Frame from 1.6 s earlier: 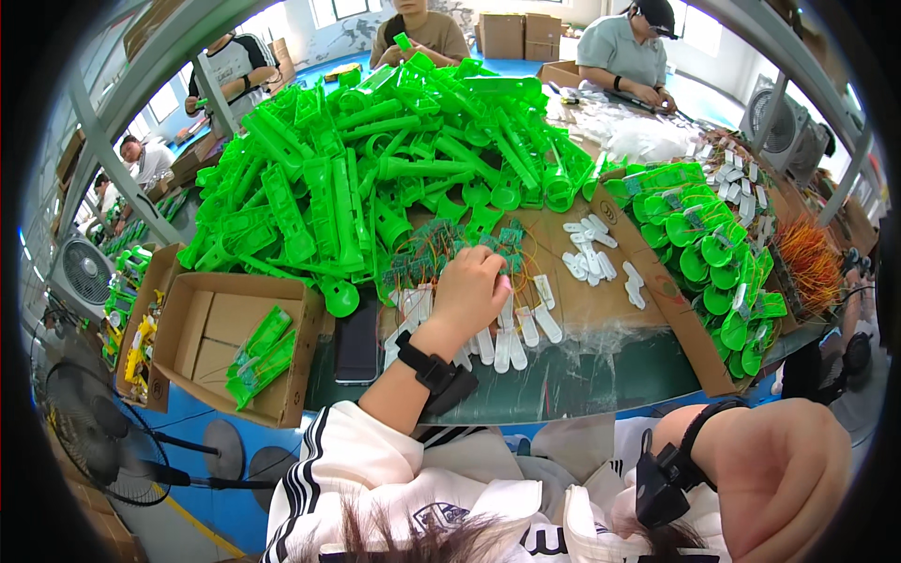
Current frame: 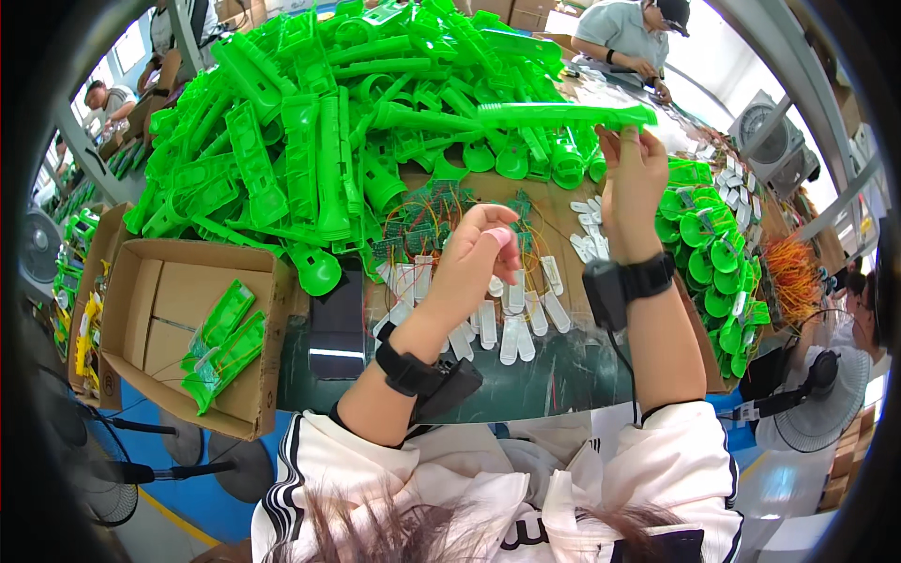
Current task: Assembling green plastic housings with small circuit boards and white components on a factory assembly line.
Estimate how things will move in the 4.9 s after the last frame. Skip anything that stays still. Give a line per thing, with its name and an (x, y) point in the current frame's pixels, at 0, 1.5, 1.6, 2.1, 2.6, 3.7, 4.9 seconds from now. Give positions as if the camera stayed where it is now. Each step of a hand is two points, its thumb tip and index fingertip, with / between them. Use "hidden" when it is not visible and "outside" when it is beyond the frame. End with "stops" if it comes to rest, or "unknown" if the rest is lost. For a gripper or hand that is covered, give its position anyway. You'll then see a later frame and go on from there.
green plastic housing: (566, 115) (506, 235) (506, 234) (501, 234) (504, 235) (531, 236) (441, 205)
white oval slotted cover: hidden (611, 231) (617, 221) (558, 240) (535, 242) (534, 266) (442, 221)
left hand: (504, 226)/(511, 222) (487, 241)/(512, 201) (487, 240)/(509, 195) (491, 242)/(500, 195) (503, 254)/(500, 201) (529, 261)/(504, 206) (496, 221)/(457, 176)
right hand: (624, 127)/(624, 125) (596, 236)/(606, 230) (603, 224)/(612, 218) (565, 245)/(549, 220) (552, 249)/(539, 231) (534, 261)/(531, 255) (581, 231)/(578, 210)

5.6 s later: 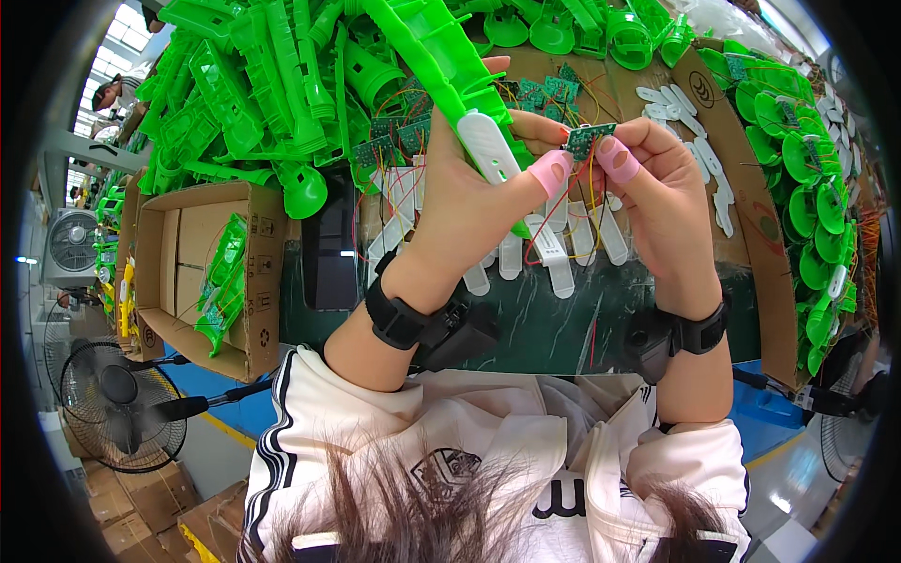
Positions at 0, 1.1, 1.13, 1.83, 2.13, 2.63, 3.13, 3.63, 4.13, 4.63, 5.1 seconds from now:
green plastic housing: (458, 91) (487, 96) (494, 96) (557, 93) (559, 94) (569, 106) (579, 111) (583, 106) (581, 106) (557, 100) (567, 102)
white oval slotted cover: (487, 148) (512, 125) (515, 126) (535, 117) (536, 123) (533, 120) (540, 125) (547, 129) (549, 126) (519, 123) (528, 129)
small wired circuit board with white tab: (590, 139) (566, 144) (564, 146) (567, 144) (567, 147) (560, 153) (566, 158) (576, 159) (573, 153) (558, 147) (561, 151)
left hand: (561, 165)/(498, 67) (478, 114)/(525, 94) (482, 116)/(531, 97) (532, 126)/(521, 61) (552, 147)/(522, 58) (527, 125)/(539, 70) (532, 133)/(539, 72) (559, 154)/(525, 62) (560, 154)/(528, 66) (558, 148)/(529, 66) (562, 158)/(540, 78)
right hand: (607, 144)/(598, 138) (607, 140)/(589, 141) (601, 144)/(582, 145) (595, 147)/(579, 145) (592, 148)/(576, 150) (591, 152)/(580, 158) (590, 163)/(590, 173) (591, 160)/(595, 172) (593, 158)/(589, 169) (589, 157)/(589, 152) (597, 152)/(582, 130)

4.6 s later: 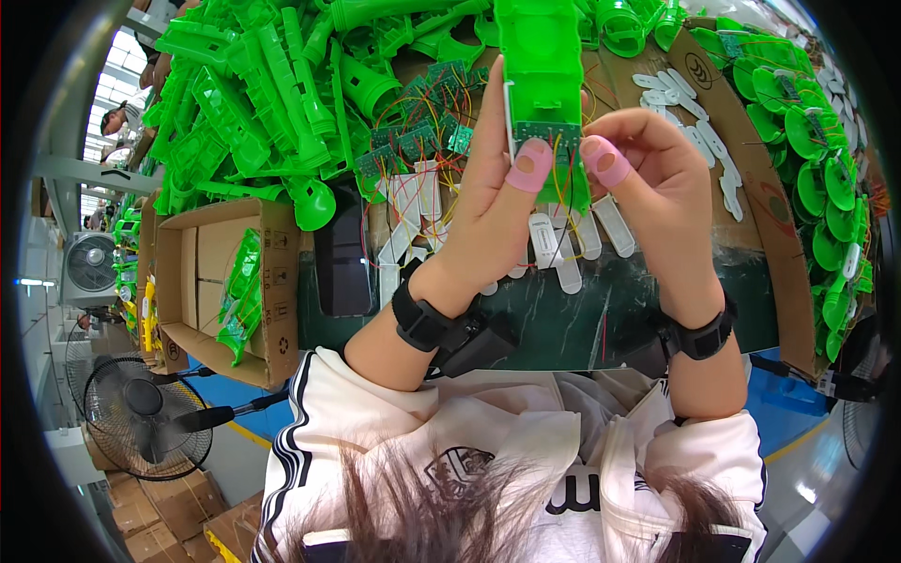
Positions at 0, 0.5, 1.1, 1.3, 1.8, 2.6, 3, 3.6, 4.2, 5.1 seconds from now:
green plastic housing: (543, 96) (555, 97) (558, 103) (551, 102) (540, 99) (554, 104) (602, 97) (626, 113) (621, 95) (384, 133)
white oval slotted cover: (508, 122) (519, 127) (518, 135) (510, 135) (502, 133) (511, 139) (546, 137) (555, 151) (604, 107) (396, 153)
small wired circuit board with white tab: (549, 142) (553, 146) (545, 152) (537, 152) (532, 151) (537, 155) (570, 149) (598, 138) (625, 128) (418, 140)
left hand: (547, 144)/(515, 64) (553, 153)/(528, 75) (564, 156)/(538, 80) (558, 154)/(526, 81) (543, 148)/(519, 90) (557, 164)/(527, 98) (560, 171)/(557, 110) (564, 181)/(563, 119) (436, 108)/(483, 142) (324, 129)/(365, 92)
right hand: (580, 149)/(582, 145) (588, 144)/(574, 123) (582, 155)/(569, 140) (576, 154)/(568, 137) (573, 155)/(559, 135) (576, 155)/(563, 137) (583, 155)/(591, 106) (584, 164)/(605, 123) (658, 104)/(620, 81) (590, 213)/(538, 136)

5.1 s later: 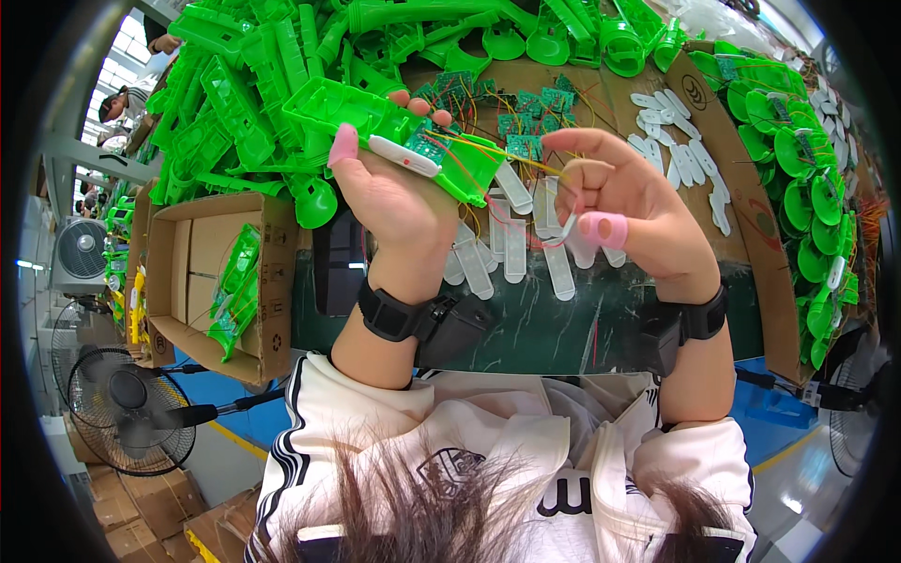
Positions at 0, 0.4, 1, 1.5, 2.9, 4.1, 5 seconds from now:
green plastic housing: (394, 137) (421, 137) (572, 181) (575, 183) (596, 195) (197, 320) (197, 320)
white oval slotted cover: (404, 156) (425, 153) (537, 229) (539, 236) (556, 215) hidden hidden
small wired circuit board with white tab: (427, 145) (450, 147) (555, 235) hidden hidden hidden hidden
left hand: (337, 127)/(378, 95) (376, 107)/(427, 95) (552, 180)/(582, 140) (564, 195)/(583, 147) (596, 216)/(602, 189) (204, 287)/(183, 249) (316, 214)/(298, 222)
right hand: (592, 222)/(543, 148) (677, 130)/(639, 87) (653, 125)/(624, 122) (647, 127)/(617, 105) (632, 125)/(636, 115) (633, 114)/(632, 111) (643, 115)/(627, 122)

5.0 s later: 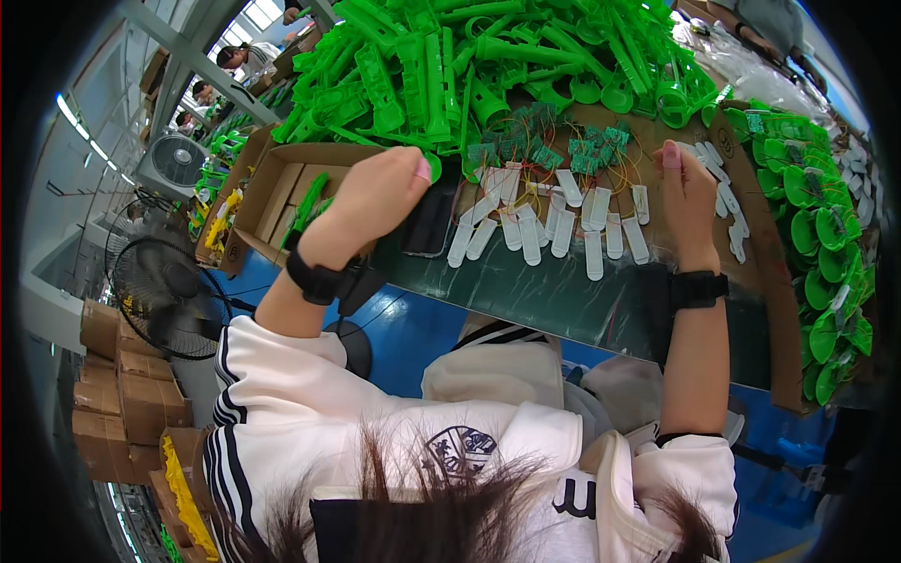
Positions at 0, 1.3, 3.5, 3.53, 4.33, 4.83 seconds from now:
green plastic housing: hidden hidden (609, 87) (612, 86) (647, 176) (599, 128)
left hand: (427, 167)/(410, 173) (468, 188)/(464, 171) (570, 49)/(571, 51) (573, 54)/(578, 57) (642, 176)/(659, 168) (566, 128)/(614, 114)
right hand: (667, 147)/(662, 157) (657, 148)/(651, 179) (642, 159)/(645, 141) (645, 158)/(644, 141) (687, 119)/(673, 102) (674, 192)/(688, 180)

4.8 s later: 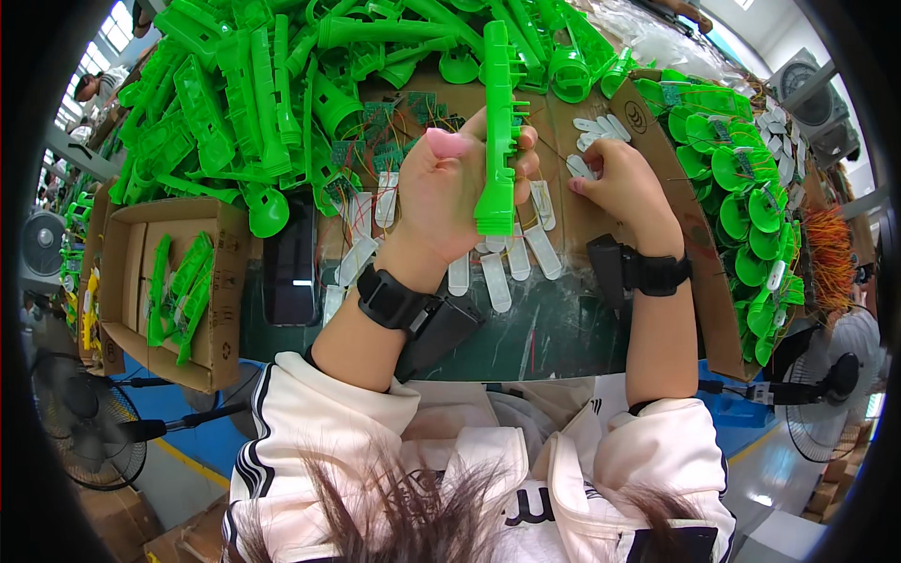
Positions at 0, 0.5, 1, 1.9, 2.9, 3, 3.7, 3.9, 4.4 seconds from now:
green plastic housing: (500, 129) (489, 155) (494, 156) (492, 152) (503, 154) (500, 154) (398, 125) (408, 123) (422, 111)
white oval slotted cover: (580, 169) (584, 146) (588, 133) (518, 170) (513, 179) (508, 177) (384, 132) (402, 137) (426, 148)
small wired circuit board with white tab: hidden hidden hidden hidden hidden hidden (506, 124) (506, 124) (551, 89)
left hand: (455, 134)/(520, 108) (471, 137)/(512, 128) (487, 143)/(511, 146) (490, 139)/(467, 90) (491, 133)/(534, 143) (484, 128)/(531, 139) (370, 86)/(421, 84) (377, 83)/(426, 82) (439, 92)/(438, 92)
right hand: (578, 179)/(592, 162) (590, 154)/(581, 138) (610, 150)/(579, 130) (533, 180)/(525, 154) (576, 152)/(537, 157) (589, 146)/(541, 153) (563, 152)/(569, 137) (537, 108)/(539, 92) (560, 101)/(563, 90)

